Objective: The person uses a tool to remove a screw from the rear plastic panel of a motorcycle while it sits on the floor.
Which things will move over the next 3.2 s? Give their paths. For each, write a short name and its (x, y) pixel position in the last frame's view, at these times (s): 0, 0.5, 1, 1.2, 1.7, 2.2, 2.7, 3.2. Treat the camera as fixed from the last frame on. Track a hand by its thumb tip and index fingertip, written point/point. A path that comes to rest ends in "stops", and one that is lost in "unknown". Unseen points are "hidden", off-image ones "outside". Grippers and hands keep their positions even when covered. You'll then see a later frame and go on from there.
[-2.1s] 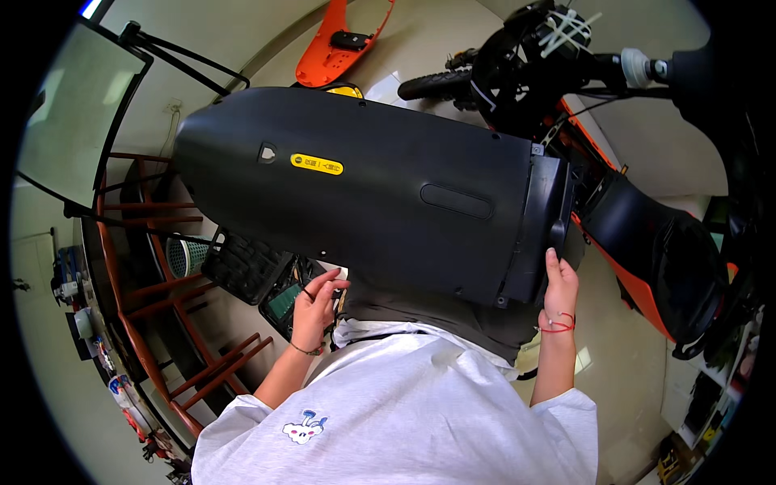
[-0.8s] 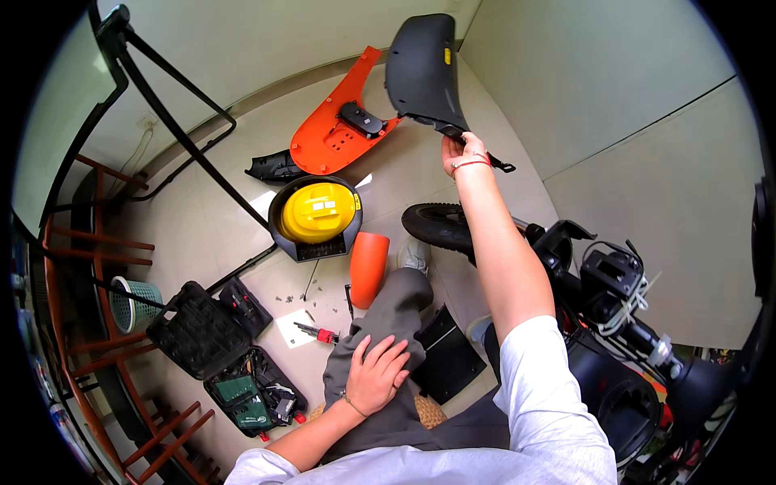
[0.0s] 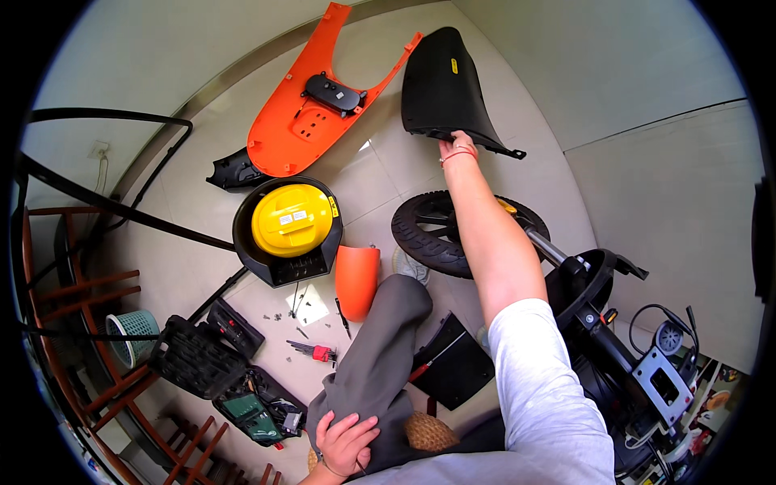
orange and black electric scooter: (606, 382) (606, 382) (606, 382) (606, 382) (606, 382) (606, 382) (610, 425) (608, 448)
small black hex key: hidden hidden hidden hidden hidden (354, 451) outside outside
left hand: (370, 446)/(375, 434) (357, 449)/(363, 437) (352, 419)/(355, 396) (389, 447)/(393, 428) (270, 346)/(279, 324) (376, 446)/(387, 434) (465, 484)/(466, 477) outside
right hand: (453, 128)/(452, 133) (418, 123)/(417, 128) (405, 305)/(410, 284) (467, 396)/(463, 389) (499, 457)/(532, 449) outside/(615, 477) outside unknown

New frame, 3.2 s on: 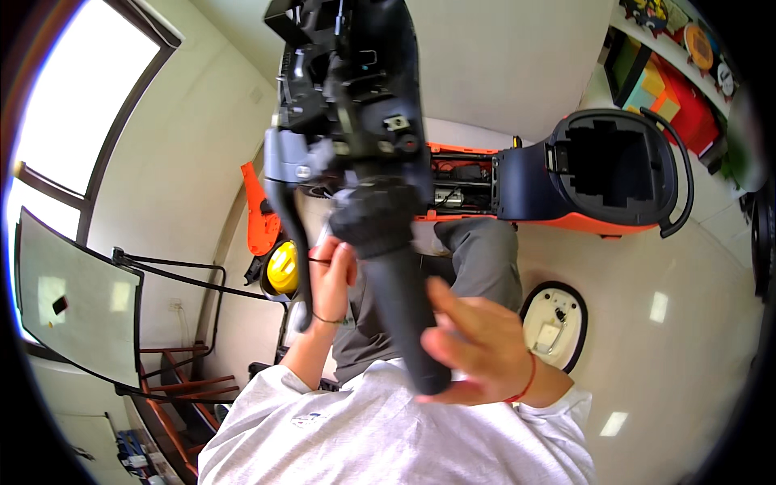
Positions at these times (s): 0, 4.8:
left hand: (342, 242)/(354, 239) (149, 78)/(158, 90)
right hand: (414, 383)/(411, 327) (662, 222)/(687, 236)

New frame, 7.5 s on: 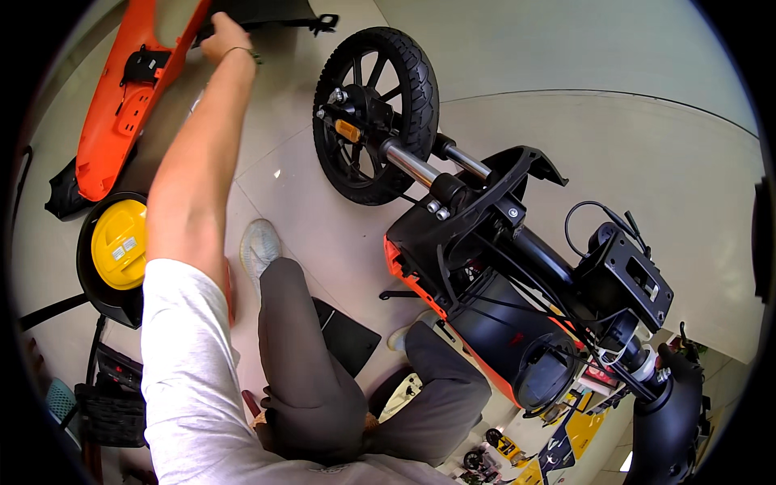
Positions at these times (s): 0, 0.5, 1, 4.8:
black plastic fairing panel with yellow sticker: (264, 10) (249, 27) (250, 4) (250, 4)
orange and black electric scooter: hidden hidden outside (463, 303)
left hand: (218, 18)/(232, 33) (189, 58)/(206, 73) (280, 236)/(291, 232) unknown

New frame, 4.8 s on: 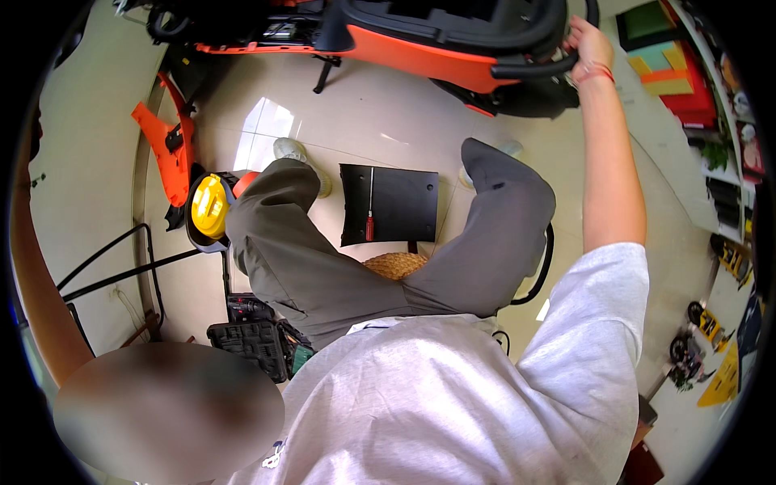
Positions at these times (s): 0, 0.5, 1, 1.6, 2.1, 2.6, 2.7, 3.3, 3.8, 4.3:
orange and black electric scooter: (327, 29) (323, 27) (323, 30) (331, 37) (331, 37) (331, 37) (331, 37) (418, 55) (324, 30) outside
black L-shaped socket screwdriver: (305, 232) (305, 232) (305, 232) (305, 232) (305, 232) (305, 232) (306, 242) (275, 267) (231, 190) (368, 168)
right hand: (572, 12)/(571, 18) (569, 12)/(566, 17) (565, 8)/(563, 15) (624, 16)/(624, 22) (657, 28)/(659, 34) (666, 34)/(669, 39) (668, 36)/(672, 41) (639, 42)/(631, 40) outside/(560, 10) (391, 165)/(388, 163)

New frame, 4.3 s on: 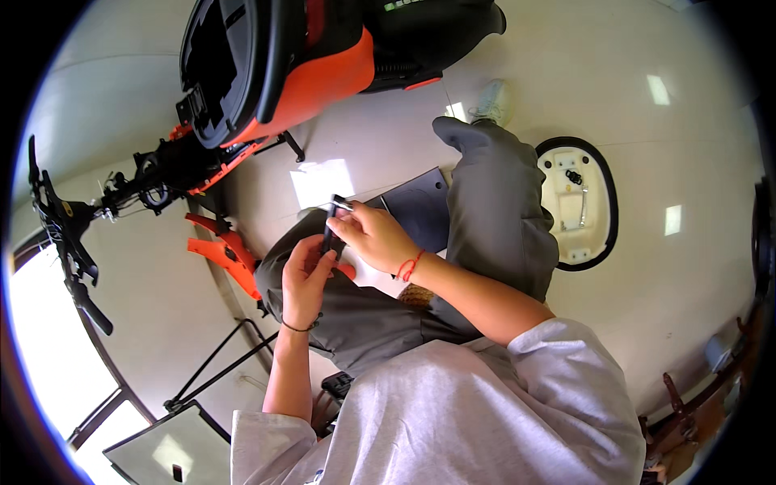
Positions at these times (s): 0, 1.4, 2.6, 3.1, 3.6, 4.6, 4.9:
black L-shaped socket screwdriver: (330, 226) (355, 58) (346, 68) (348, 89) (343, 87) (339, 105) (349, 89)
left hand: (331, 253)/(327, 238) (233, 76)/(226, 53) (219, 90)/(231, 57) (218, 88)/(229, 57) (219, 93)/(229, 60) (303, 84)/(327, 94) (301, 74)/(331, 76)
right hand: (330, 222)/(335, 216) (374, 73)/(375, 53) (367, 108)/(368, 85) (359, 120)/(355, 81) (357, 92)/(340, 67) (327, 142)/(350, 113) (363, 115)/(379, 101)

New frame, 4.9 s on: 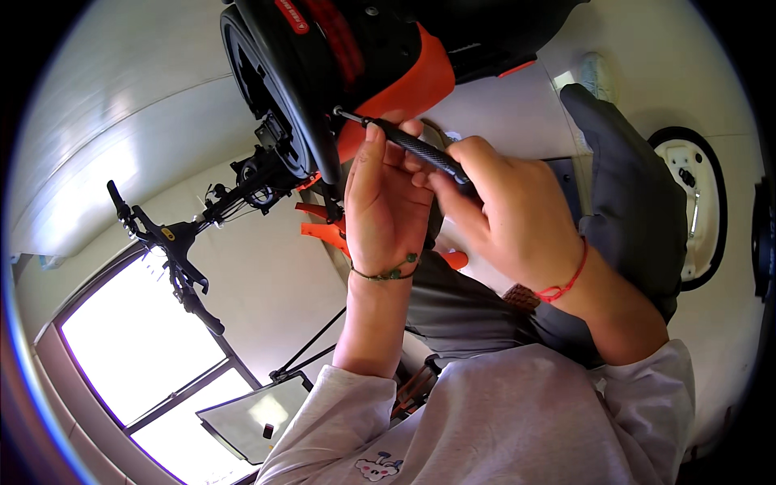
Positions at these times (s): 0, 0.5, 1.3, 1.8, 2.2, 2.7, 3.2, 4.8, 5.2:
black L-shaped socket screwdriver: (412, 145) (406, 146) (402, 148) (401, 139) (408, 146) (403, 130) (406, 138) (417, 131) (410, 123)
left hand: (356, 130)/(391, 125) (365, 133)/(388, 128) (353, 124)/(384, 110) (349, 134)/(383, 111) (340, 128)/(369, 105) (357, 120)/(381, 123) (332, 133)/(364, 117) (347, 124)/(376, 117) (337, 116)/(375, 92)
right hand: (434, 176)/(450, 156) (430, 174)/(452, 168) (454, 159)/(423, 117) (446, 170)/(424, 137) (465, 161)/(440, 112) (454, 161)/(414, 124) (427, 178)/(438, 135) (395, 149)/(398, 112) (404, 145)/(405, 113)

